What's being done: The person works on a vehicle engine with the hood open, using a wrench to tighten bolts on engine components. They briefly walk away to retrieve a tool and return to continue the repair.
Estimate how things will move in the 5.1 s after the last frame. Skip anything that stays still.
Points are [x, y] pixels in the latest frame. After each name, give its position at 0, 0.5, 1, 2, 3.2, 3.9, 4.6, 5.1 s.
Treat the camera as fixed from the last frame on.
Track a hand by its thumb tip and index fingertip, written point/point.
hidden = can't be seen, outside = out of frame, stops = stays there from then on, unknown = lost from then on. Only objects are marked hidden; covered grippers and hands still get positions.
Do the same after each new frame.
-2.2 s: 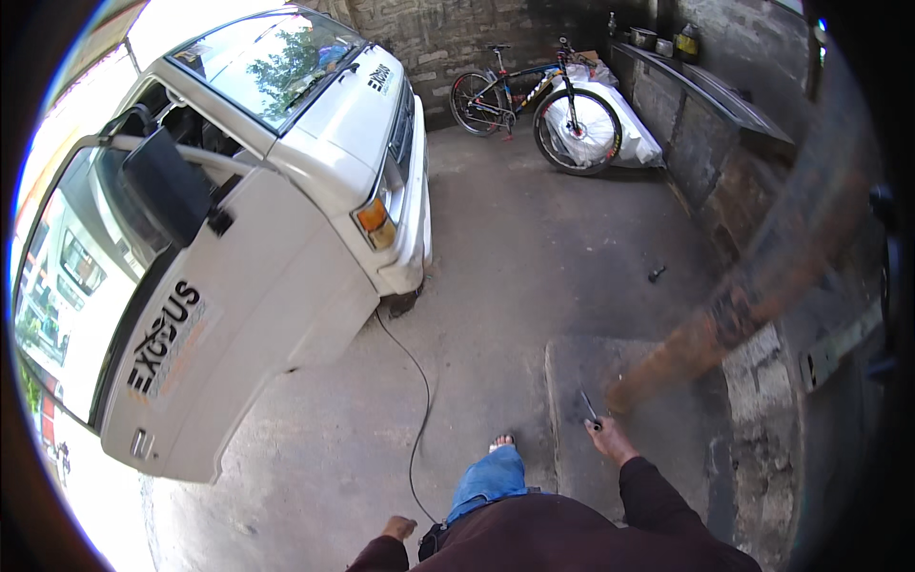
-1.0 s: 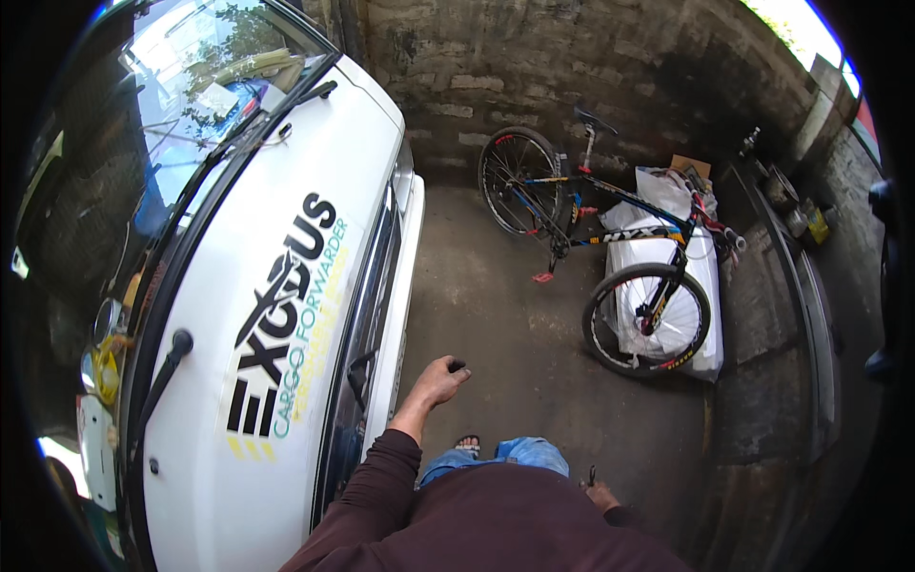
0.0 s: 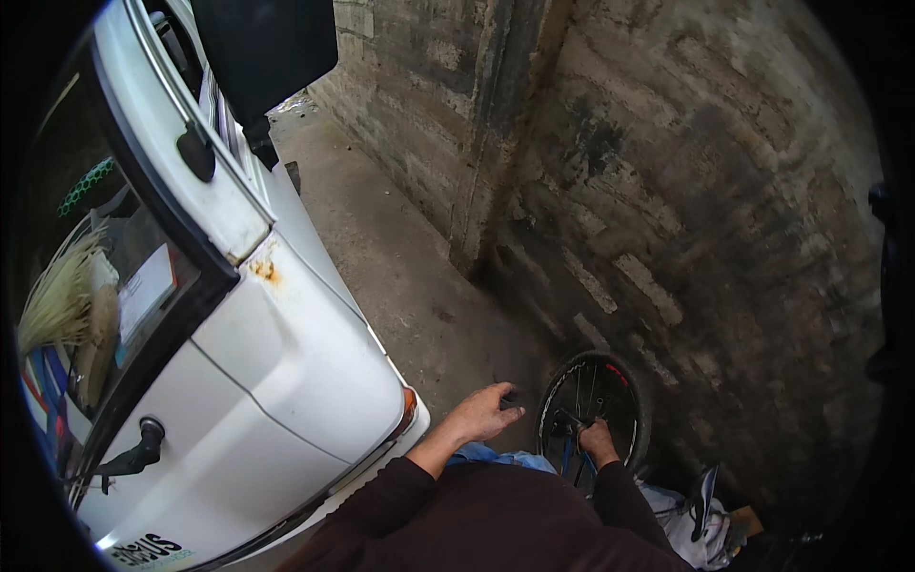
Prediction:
Y-shaped metal socket wrench: [578, 425] [528, 289] [425, 200] [305, 129] [283, 147] [177, 206] [157, 223] [159, 236]
white truck driver's door: [279, 272] [279, 272] [279, 272] [233, 174] [363, 100] [580, 318] [580, 318] [414, 305]
left hand: [522, 411]/[513, 393] [446, 281]/[432, 283] [358, 183]/[349, 191] [281, 137]/[275, 144] [363, 111]/[375, 112] [388, 136]/[400, 141] [393, 180]/[402, 185] [313, 252]/[318, 264]
right hand: [578, 428]/[590, 420] [527, 289]/[530, 282] [423, 202]/[426, 203] [306, 129]/[307, 131] [284, 141]/[283, 151] [180, 202]/[176, 209] [158, 220]/[151, 226] [162, 227]/[158, 239]

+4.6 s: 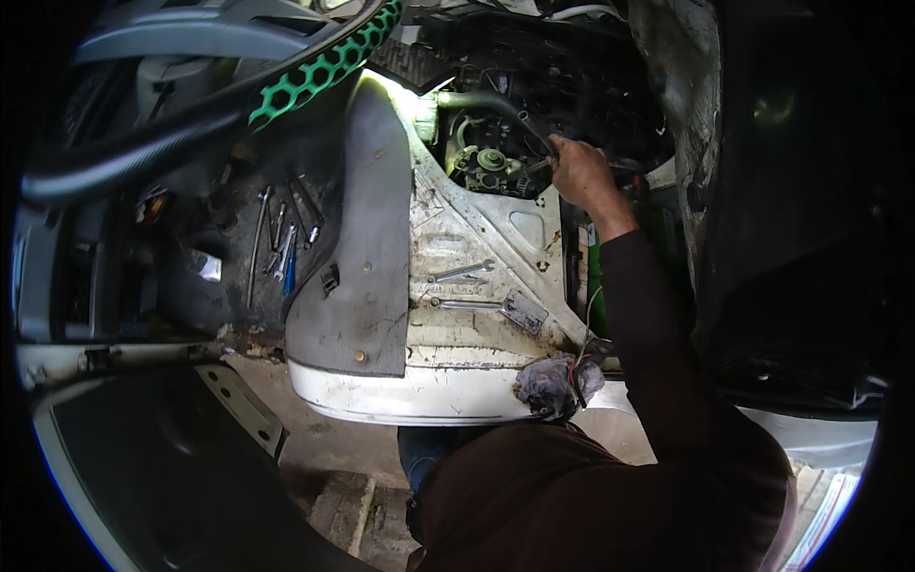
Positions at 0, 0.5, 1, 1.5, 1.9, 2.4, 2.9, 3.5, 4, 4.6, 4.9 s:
Y-shaped metal socket wrench: [549, 152] [537, 151] [512, 147] [520, 152] [507, 150] [516, 157] [526, 165] [537, 165] [525, 164] [526, 167] [523, 159]
white truck driver's door: [172, 479] [175, 435] [326, 205] stops
left hand: [399, 526]/[397, 525] [258, 412]/[255, 404] [501, 179]/[495, 154] [515, 180]/[522, 160] [510, 167]/[511, 163] [520, 175]/[524, 163] [523, 183]/[522, 176] [530, 186]/[529, 184] [525, 181]/[525, 178] [522, 188]/[523, 178] [503, 148]/[500, 124]
right hand: [553, 157]/[551, 138] [550, 162]/[535, 149] [522, 160]/[522, 152] [493, 166]/[491, 157] [517, 159]/[555, 183] [481, 130]/[499, 155] [537, 147]/[543, 155] [520, 119]/[537, 135] [534, 144]/[513, 120] [504, 163]/[510, 146] [508, 161]/[510, 141]

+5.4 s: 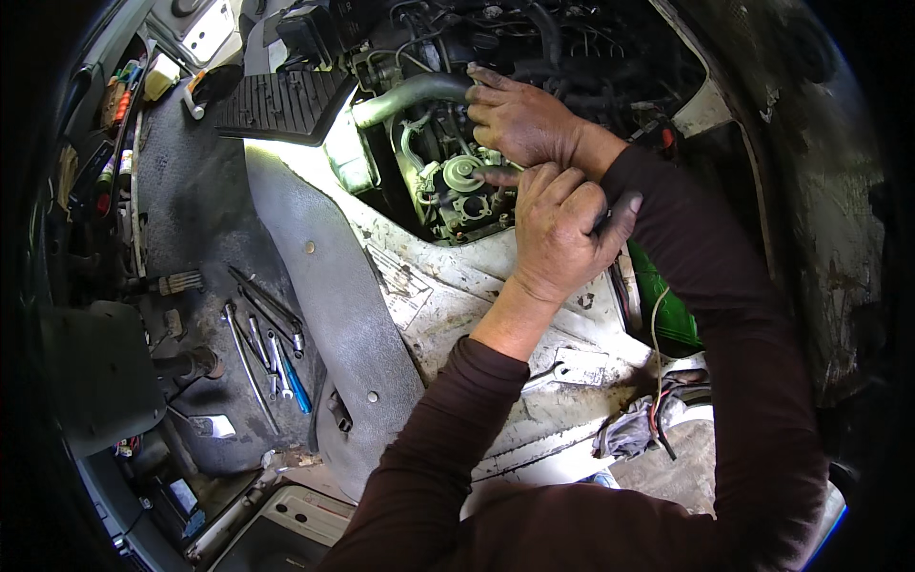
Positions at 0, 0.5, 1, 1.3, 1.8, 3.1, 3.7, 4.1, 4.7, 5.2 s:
Y-shaped metal socket wrench: [506, 154] [500, 136] [469, 156] [445, 171] [447, 170] [430, 181] [450, 170] [458, 171] [442, 179] [465, 158]
left hand: [626, 202]/[592, 218] [590, 200]/[540, 188] [401, 239]/[392, 220] [400, 237]/[392, 222] [458, 205]/[444, 178] [449, 192]/[443, 196] [458, 183]/[452, 178] [460, 182]/[454, 182] [434, 197]/[443, 181] [555, 190]/[516, 191]
right hand: [488, 156]/[489, 139] [494, 159]/[496, 151] [431, 172]/[455, 158] [416, 197]/[431, 179] [446, 213]/[441, 155] [418, 224]/[425, 199] [480, 217]/[520, 210] [454, 136]/[427, 118] [456, 205]/[424, 170] [449, 152]/[416, 141]

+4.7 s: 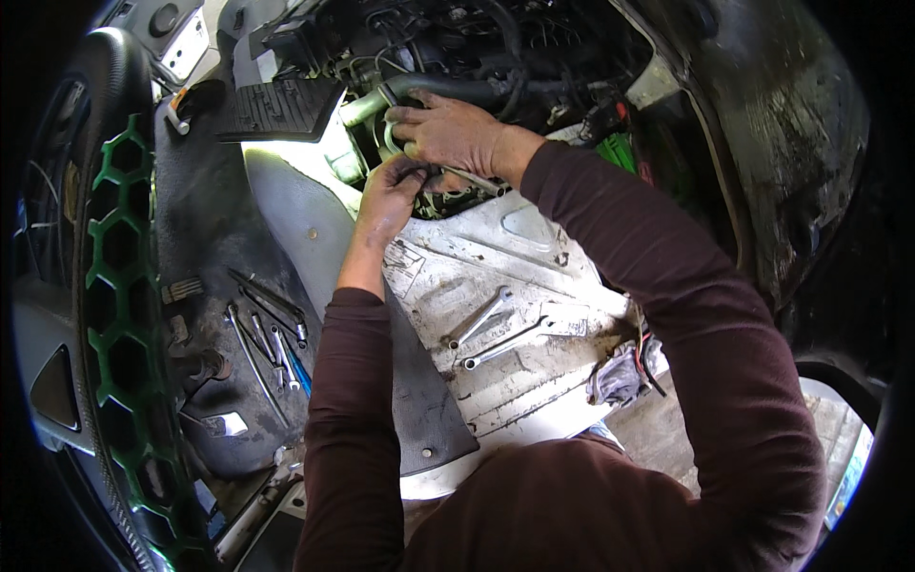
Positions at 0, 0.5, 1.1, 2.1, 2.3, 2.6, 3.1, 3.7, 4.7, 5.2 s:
Y-shaped metal socket wrench: [430, 162] [450, 141] [440, 131] [445, 134] [441, 134] [429, 133] [437, 131] [425, 143] [442, 154] [442, 161]
left hand: [425, 178]/[432, 164] [528, 160]/[496, 164] [476, 129]/[464, 156] [392, 79]/[402, 117] [384, 84]/[392, 121] [373, 103]/[379, 103] [427, 130]/[437, 129] [441, 156]/[437, 157] [451, 174]/[439, 168] [454, 178]/[441, 172]
right hand: [444, 183]/[414, 155] [435, 139]/[405, 131] [441, 152]/[427, 135] [467, 114]/[462, 103] [460, 118]/[454, 108] [462, 118]/[452, 105] [490, 116]/[471, 104] [444, 101]/[432, 121] [474, 140]/[464, 130] [465, 139]/[455, 131]

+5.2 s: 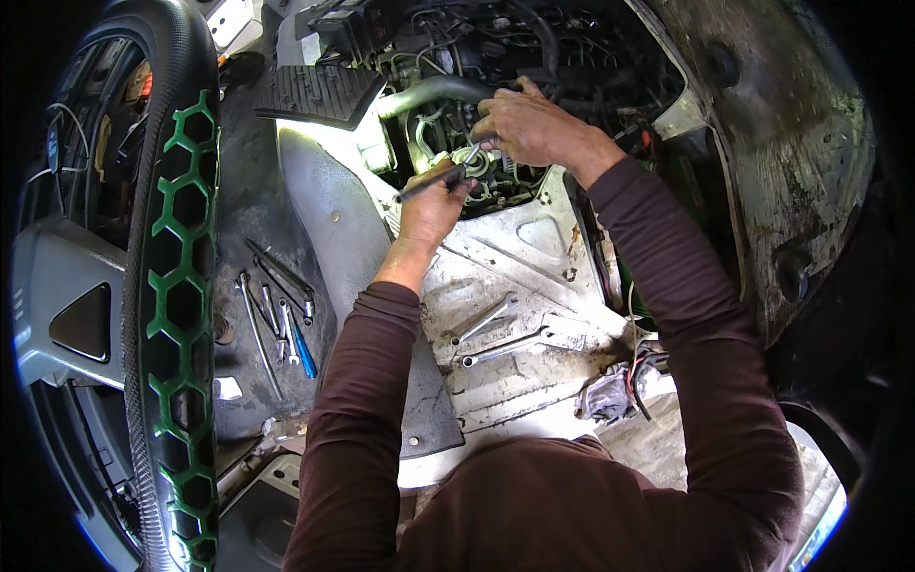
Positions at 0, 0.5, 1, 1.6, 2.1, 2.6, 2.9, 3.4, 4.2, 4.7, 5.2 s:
Y-shaped metal socket wrench: [463, 166] [462, 163] [461, 152] [468, 145] [467, 148] [472, 130] [499, 136] [501, 132] [513, 142] [522, 142] [514, 147]
left hand: [472, 183]/[461, 176] [464, 184]/[453, 170] [443, 157]/[428, 147] [448, 151]/[433, 165] [443, 153]/[429, 161] [447, 134]/[434, 147] [469, 145]/[469, 149] [474, 147]/[473, 155] [490, 154]/[485, 159] [493, 150]/[485, 157] [487, 155]/[477, 160]
right hand: [487, 147]/[479, 138] [489, 147]/[481, 138] [473, 153]/[476, 136] [471, 144]/[500, 135] [483, 136]/[504, 142] [486, 107]/[506, 108] [505, 109]/[525, 114] [500, 110]/[518, 111] [513, 113]/[525, 114] [525, 117]/[541, 120] [524, 120]/[541, 125]

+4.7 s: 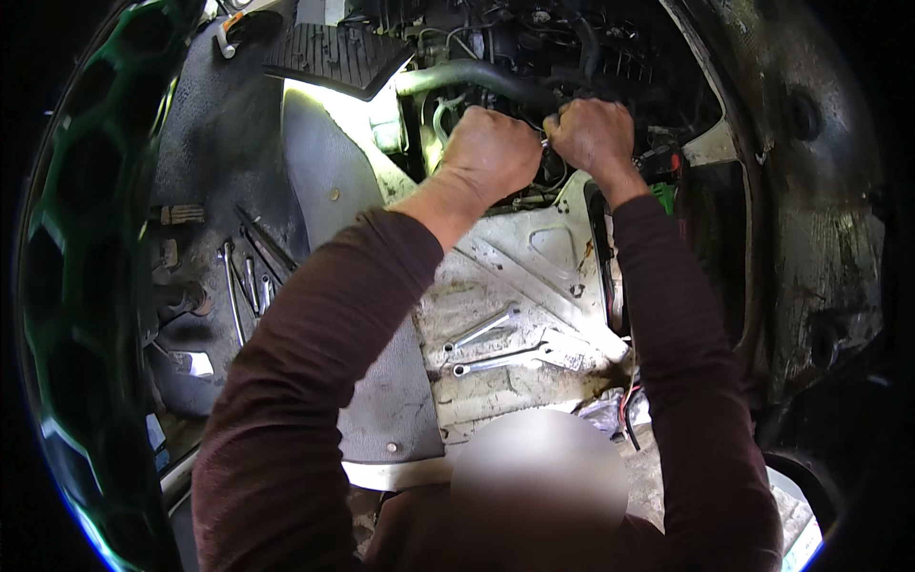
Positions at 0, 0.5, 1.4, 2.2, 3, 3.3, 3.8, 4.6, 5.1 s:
Y-shaped metal socket wrench: [545, 143] [537, 147] [530, 122] [510, 129] [500, 125] [500, 125] [512, 135] [508, 135] [508, 126]
left hand: [514, 147]/[503, 153] [507, 151]/[495, 154] [526, 167]/[527, 162] [518, 170]/[520, 161] [517, 159]/[514, 154] [516, 163]/[517, 156] [523, 170]/[525, 162] [519, 171]/[517, 170] [518, 174]/[503, 167]
right hand: [553, 117]/[567, 123] [551, 120]/[567, 128] [513, 121]/[518, 115] [522, 132]/[508, 117] [498, 82]/[482, 78] [542, 119]/[523, 73] [531, 127]/[509, 126] [509, 120]/[495, 118] [508, 114]/[502, 105]

